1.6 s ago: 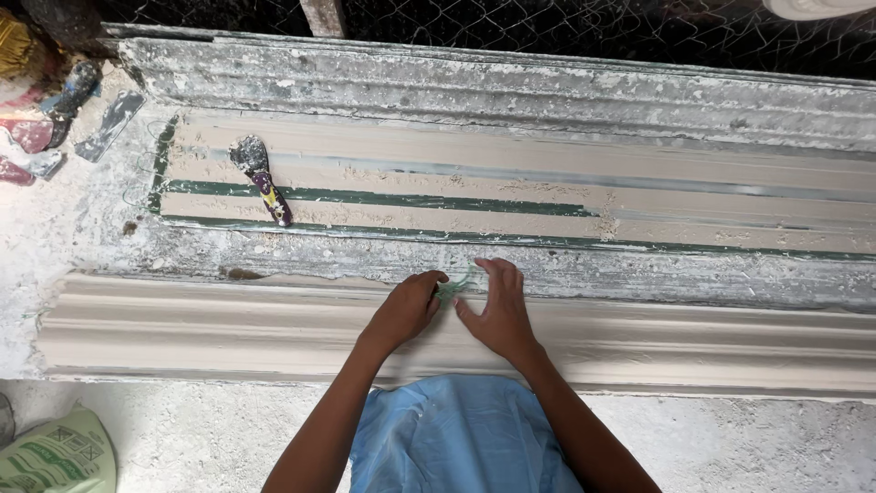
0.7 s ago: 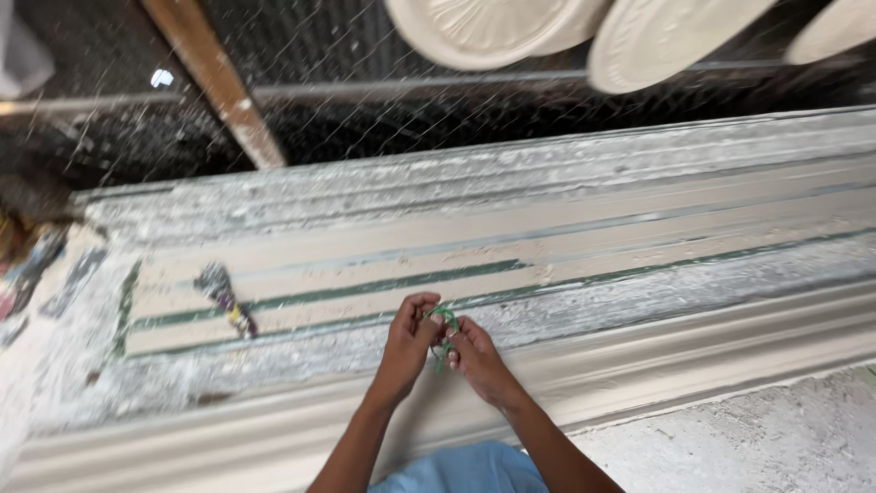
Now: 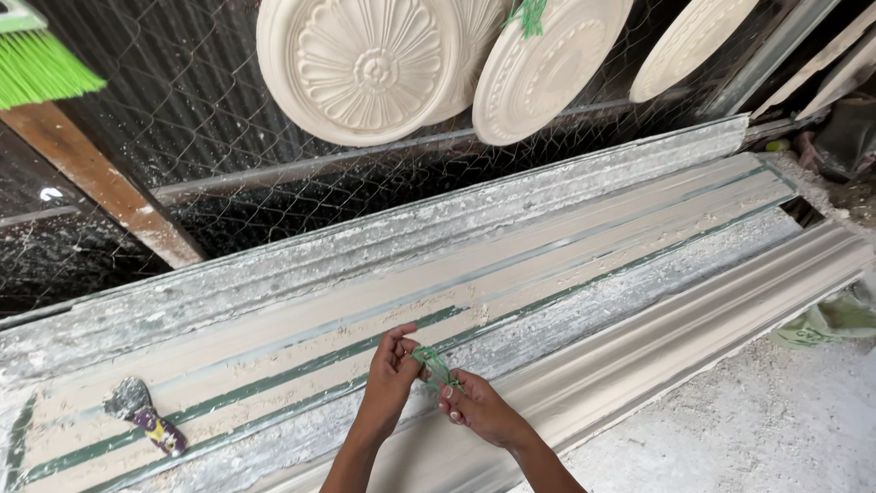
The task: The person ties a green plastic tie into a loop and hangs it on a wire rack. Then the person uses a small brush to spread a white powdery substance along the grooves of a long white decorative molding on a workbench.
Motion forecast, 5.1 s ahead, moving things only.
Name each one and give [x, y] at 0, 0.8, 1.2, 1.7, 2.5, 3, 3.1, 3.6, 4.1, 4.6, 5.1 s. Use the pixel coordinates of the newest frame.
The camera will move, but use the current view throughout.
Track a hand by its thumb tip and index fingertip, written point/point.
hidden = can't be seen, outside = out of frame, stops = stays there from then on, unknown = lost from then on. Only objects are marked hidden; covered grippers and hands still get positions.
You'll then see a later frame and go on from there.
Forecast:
green plastic tie: [434, 367] outside outside hidden hidden hidden hidden hidden hidden hidden hidden
small scraper with purple and yellow handle: [144, 415] [144, 415] [144, 415] [144, 415] outside outside outside [126, 444] [292, 368] [383, 304] [394, 294]
left hand: [418, 359]/[417, 331] [416, 315]/[412, 303] [405, 322]/[401, 317] [308, 427]/[302, 418] outside outside outside [126, 458]/[128, 425] [274, 402]/[297, 366] [360, 316]/[391, 308] [371, 301]/[407, 297]
right hand: [445, 388]/[442, 390] outside [546, 24]/[537, 27] [396, 325]/[385, 336] [222, 471]/[224, 459] [238, 470]/[244, 452] [236, 469]/[243, 451] [235, 453]/[235, 436] [416, 381]/[418, 368] [467, 321]/[474, 303] [472, 308]/[477, 289]

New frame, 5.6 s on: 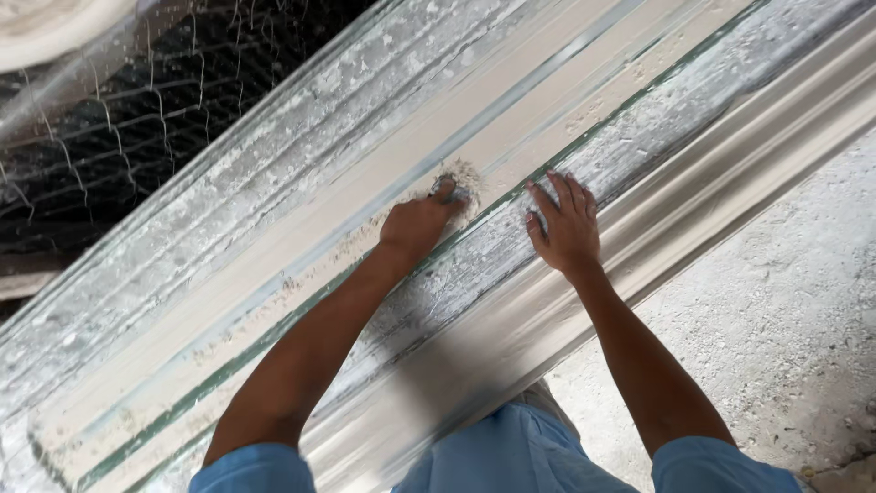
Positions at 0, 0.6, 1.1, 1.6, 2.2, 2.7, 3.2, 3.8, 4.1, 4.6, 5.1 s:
small scraper with purple and yellow handle: [442, 200] [431, 218] [455, 192] [492, 168] [546, 134] [520, 147] [519, 147] [560, 116] [536, 141] [561, 113] [559, 111]
left hand: [433, 221]/[463, 207] [409, 245]/[448, 221] [442, 225]/[471, 200] [453, 199]/[500, 176] [512, 166]/[538, 149] [476, 181]/[510, 160] [480, 175]/[522, 155] [523, 154]/[548, 141] [498, 173]/[536, 157] [517, 153]/[550, 140] [528, 142]/[553, 132]
right hand: [532, 216]/[530, 184] [533, 211]/[533, 180] [540, 206]/[542, 173] [614, 150]/[614, 114] [652, 114]/[649, 81] [655, 110]/[655, 77] [652, 123]/[655, 90] stops

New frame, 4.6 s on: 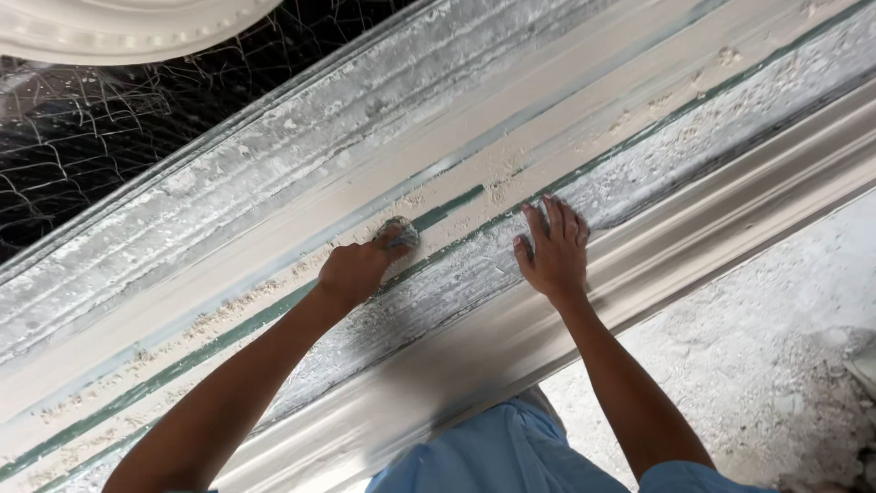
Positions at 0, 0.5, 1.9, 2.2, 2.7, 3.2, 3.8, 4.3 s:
small scraper with purple and yellow handle: [390, 242] [403, 231] [417, 226] [508, 181] [468, 184] [471, 196] [479, 181] [481, 196]
left hand: [374, 262]/[413, 247] [398, 244]/[427, 234] [400, 241]/[447, 224] [490, 195]/[523, 182] [462, 203]/[490, 186] [454, 208]/[488, 191] [473, 199]/[503, 190] [470, 207]/[509, 194]
right hand: [520, 240]/[527, 209] [517, 235]/[522, 204] [607, 201]/[612, 168] [635, 170]/[637, 138] [639, 168]/[650, 134] [639, 169]/[645, 133] [645, 172]/[656, 135] [640, 173]/[653, 135]

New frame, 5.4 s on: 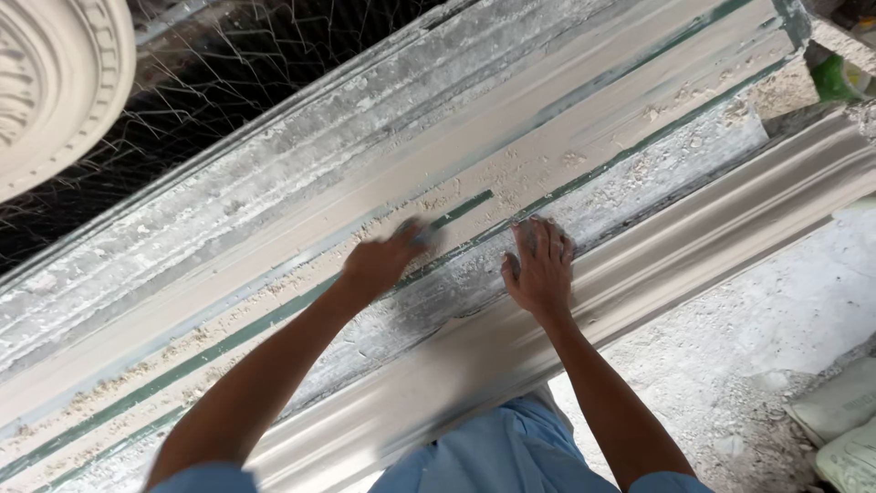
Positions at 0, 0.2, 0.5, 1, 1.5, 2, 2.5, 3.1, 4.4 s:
small scraper with purple and yellow handle: [412, 242] [489, 207] [408, 251] [431, 252] [461, 229] [458, 228] [531, 181] [537, 178] [496, 203]
left hand: [402, 250]/[432, 243] [485, 216]/[493, 216] [394, 262]/[434, 242] [445, 256]/[448, 240] [458, 240]/[479, 223] [443, 245]/[483, 228] [518, 197]/[541, 187] [526, 198]/[551, 189] [495, 211]/[516, 203]
right hand: [509, 258]/[518, 224] [507, 261]/[517, 228] [514, 263]/[524, 225] [624, 183]/[630, 150] [626, 183]/[635, 148] stops

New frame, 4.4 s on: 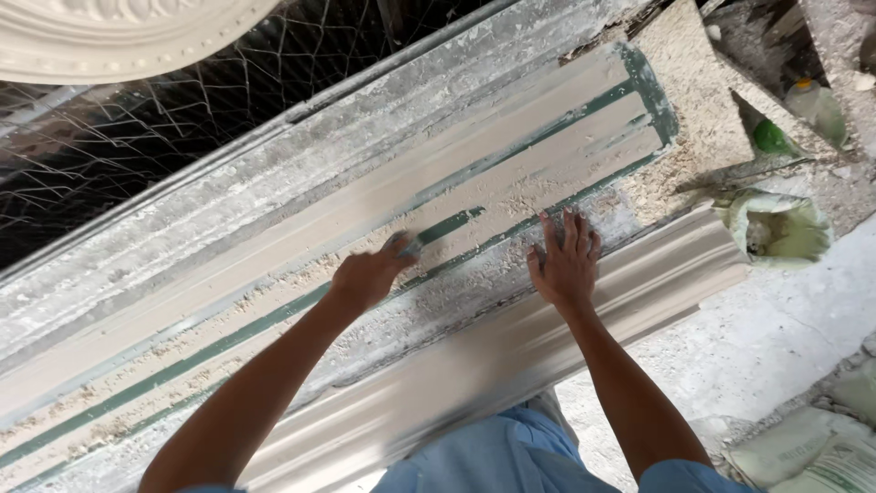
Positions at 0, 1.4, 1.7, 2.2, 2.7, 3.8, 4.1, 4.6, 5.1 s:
small scraper with purple and yellow handle: [396, 252] [443, 234] [506, 200] [471, 216] [506, 198] [484, 202] [474, 210] [518, 191] [554, 173]
left hand: [393, 260]/[418, 253] [435, 245]/[471, 231] [501, 212]/[523, 203] [459, 229]/[495, 213] [496, 219]/[523, 210] [485, 219]/[509, 209] [474, 221]/[500, 217] [514, 204]/[543, 196] [549, 186]/[572, 183]
right hand: [531, 246]/[545, 213] [632, 182]/[639, 146] [634, 179]/[641, 144] [633, 182]/[639, 148] [635, 186]/[642, 151] [628, 192]/[639, 158] [627, 193]/[638, 157] [627, 199]/[639, 164] [629, 200]/[641, 165]

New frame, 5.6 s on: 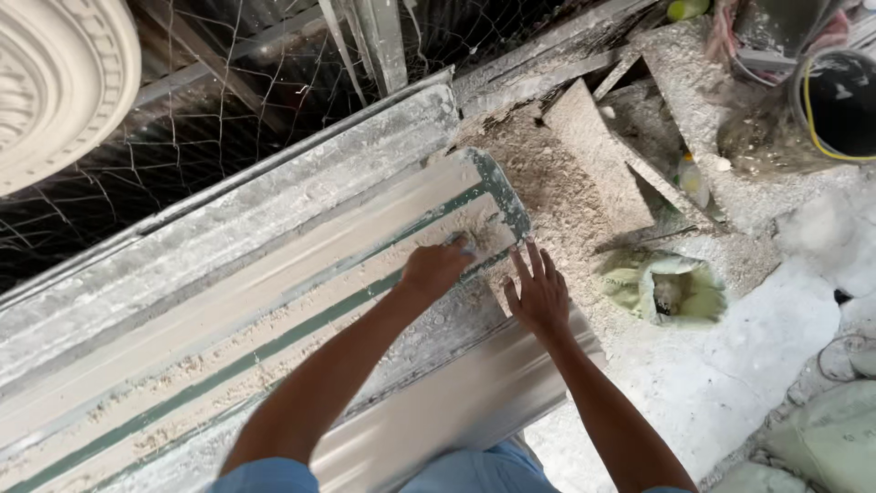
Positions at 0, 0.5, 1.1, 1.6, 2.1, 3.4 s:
small scraper with purple and yellow handle: [458, 251] [398, 262] [476, 227] [508, 220] [440, 237] [478, 231]
left hand: [453, 255]/[467, 253] [394, 279]/[422, 270] [468, 245]/[481, 240] [500, 233]/[512, 230] [432, 261]/[452, 253] [479, 241]/[496, 220]
right hand: [508, 269]/[516, 236] [509, 267]/[518, 235] [512, 268]/[522, 235] [515, 268]/[521, 235] [513, 268]/[524, 236] [532, 245]/[532, 211]

